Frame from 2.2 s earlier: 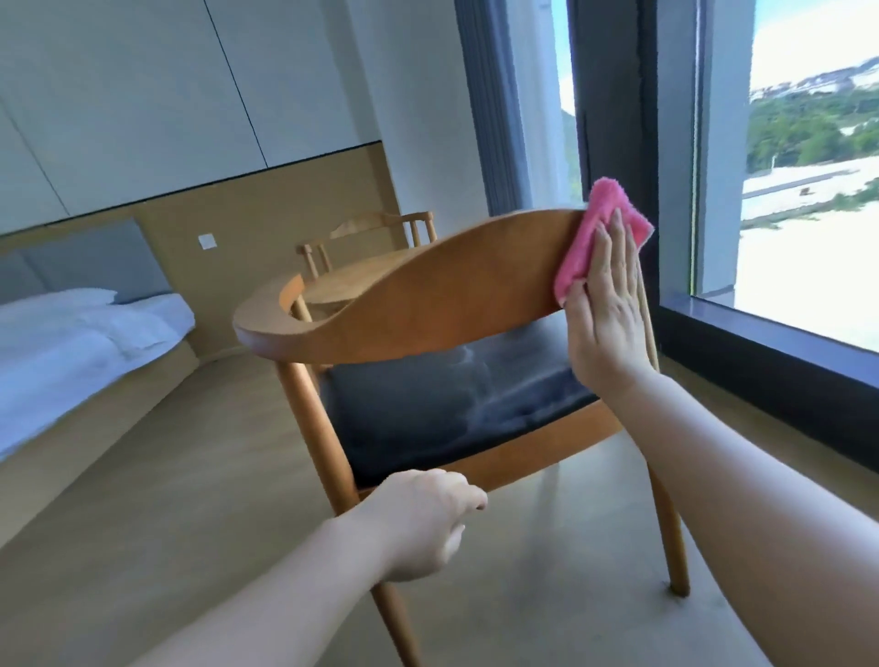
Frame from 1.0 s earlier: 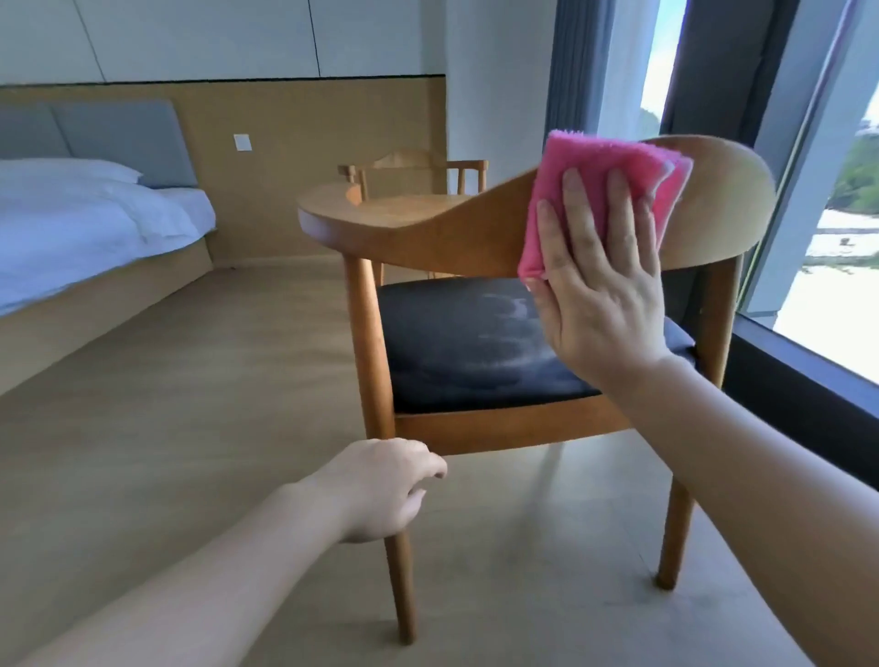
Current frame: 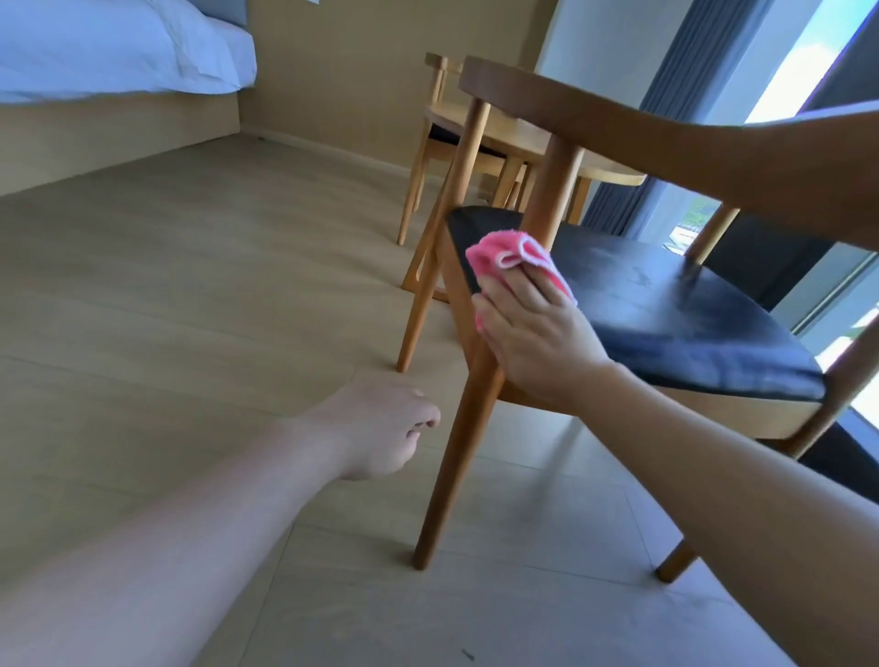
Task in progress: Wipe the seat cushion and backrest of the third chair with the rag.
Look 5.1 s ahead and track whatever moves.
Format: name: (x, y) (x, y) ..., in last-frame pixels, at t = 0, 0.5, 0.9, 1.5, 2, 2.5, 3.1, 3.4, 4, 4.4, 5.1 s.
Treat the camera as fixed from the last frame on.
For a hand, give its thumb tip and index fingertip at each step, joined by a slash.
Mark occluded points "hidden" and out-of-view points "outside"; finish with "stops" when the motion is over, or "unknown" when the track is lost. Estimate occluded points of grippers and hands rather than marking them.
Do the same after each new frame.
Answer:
pink cleaning rag: (516, 271) (481, 375) (546, 366) (572, 380) (710, 411) (797, 420) (745, 422) (635, 401) (564, 384) (697, 408) (753, 424)
left hand: (425, 419)/(444, 413) (428, 439)/(444, 433) (455, 449)/(468, 447) (494, 469)/(508, 473) (567, 497)/(578, 504) (620, 497)/(626, 501) (574, 497)/(578, 500) (513, 494)/(522, 495) (491, 484)/(504, 486) (589, 486)/(597, 491) (573, 480)/(580, 484)
right hand: (493, 325)/(486, 286) (488, 414)/(457, 386) (543, 400)/(525, 368) (569, 416)/(553, 376) (685, 446)/(693, 397) (747, 442)/(794, 407) (670, 423)/(738, 407) (576, 419)/(622, 385) (539, 419)/(543, 377) (658, 436)/(685, 395) (693, 414)/(764, 410)

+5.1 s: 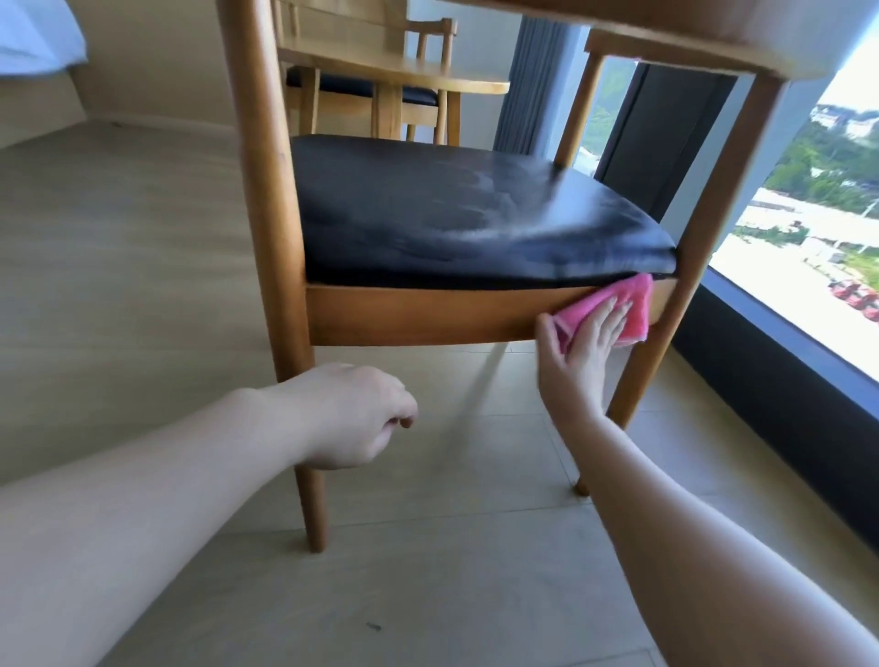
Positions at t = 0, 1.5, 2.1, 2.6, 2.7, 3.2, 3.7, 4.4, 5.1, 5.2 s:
pink cleaning rag: (606, 312) hidden hidden outside outside outside outside (167, 325) (259, 197) (272, 235)

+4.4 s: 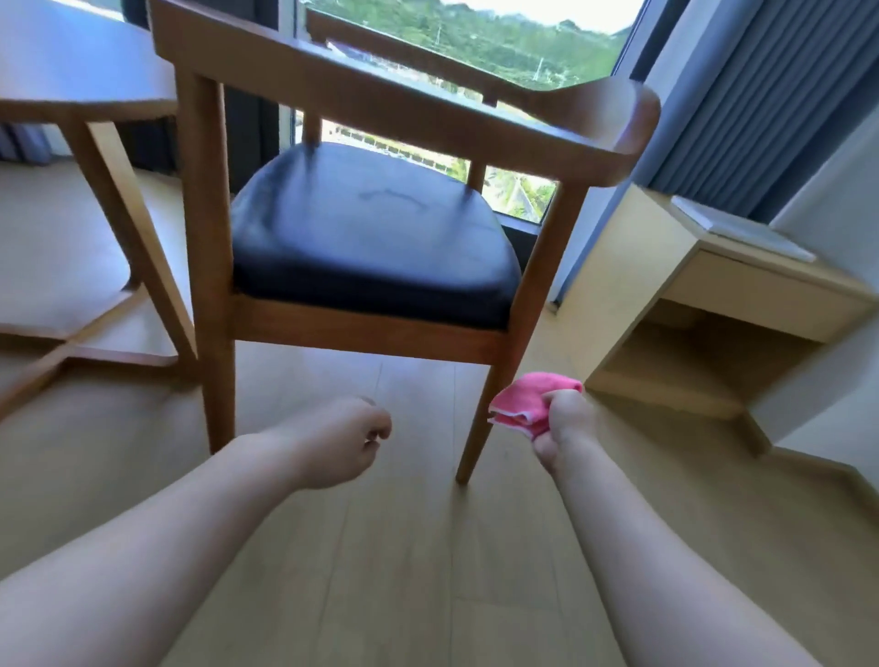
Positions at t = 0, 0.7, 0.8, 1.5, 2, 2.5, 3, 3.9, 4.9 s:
pink cleaning rag: (533, 402) (526, 294) (523, 310) (501, 337) (487, 331) (305, 301) (314, 308) (477, 334) (221, 294)
left hand: (380, 433)/(391, 430) (349, 417)/(364, 408) (344, 420)/(360, 411) (318, 423)/(334, 417) (267, 435)/(285, 433) (193, 440)/(212, 439) (260, 433)/(278, 427) (292, 433)/(305, 431) (139, 426)/(163, 418)
right hand: (544, 407)/(540, 386) (500, 331)/(507, 281) (495, 350)/(503, 302) (472, 362)/(484, 316) (443, 353)/(465, 311) (280, 344)/(253, 301) (302, 350)/(259, 315) (475, 360)/(435, 335) (229, 342)/(166, 320)

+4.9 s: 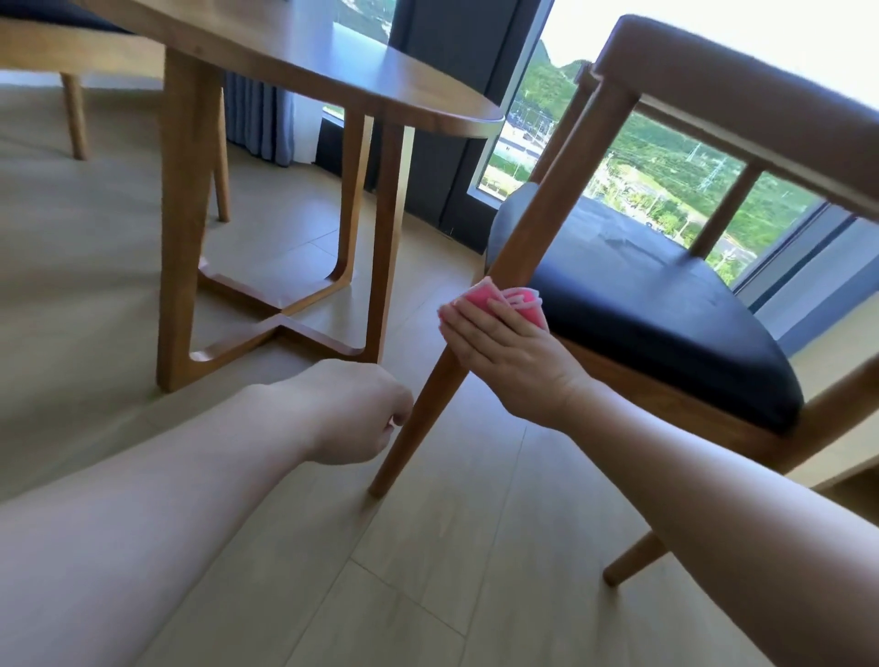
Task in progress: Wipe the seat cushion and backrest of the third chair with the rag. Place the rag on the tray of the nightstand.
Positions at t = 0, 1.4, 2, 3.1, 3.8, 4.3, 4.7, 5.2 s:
pink cleaning rag: (497, 309) (509, 275) (521, 252) (722, 103) outside outside hidden hidden
left hand: (403, 418)/(416, 417) (397, 390)/(415, 392) (423, 387)/(437, 388) (601, 400)/(612, 396) (821, 388)/(811, 407) outside unknown
right hand: (484, 358)/(443, 321) (482, 334)/(484, 307) (515, 312)/(502, 287) (715, 98)/(758, 31) outside outside unknown

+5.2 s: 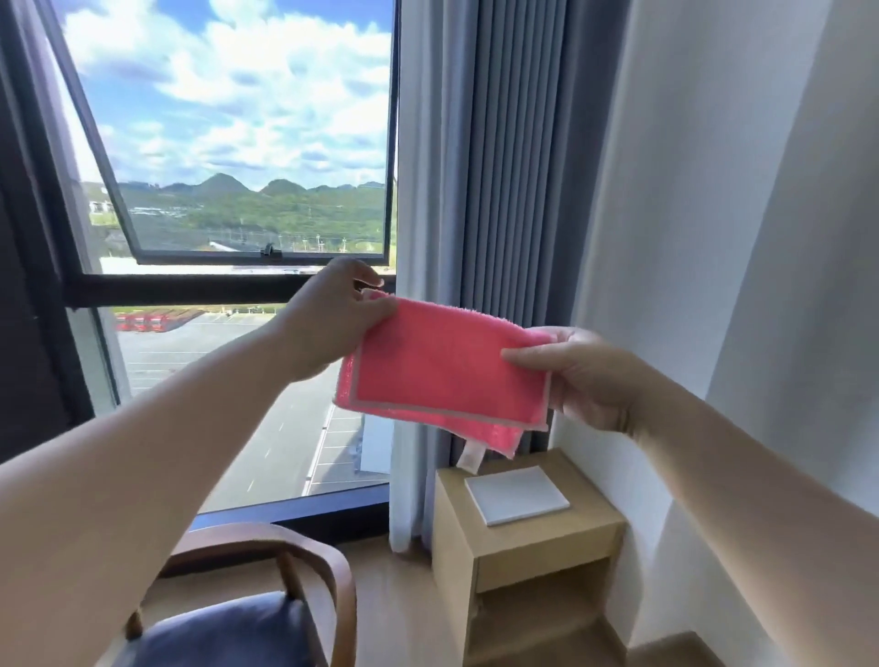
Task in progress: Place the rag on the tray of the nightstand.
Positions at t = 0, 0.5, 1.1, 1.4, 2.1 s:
pink cleaning rag: (445, 370) (534, 308) (553, 322) (520, 370) (510, 476)
left hand: (397, 296)/(386, 281) (488, 262)/(497, 257) (514, 307)/(529, 310) (499, 371)/(502, 359) (493, 479)/(487, 469)
right hand: (500, 363)/(486, 353) (599, 264)/(567, 296) (584, 306)/(595, 299) (546, 360)/(539, 358) (533, 479)/(523, 470)

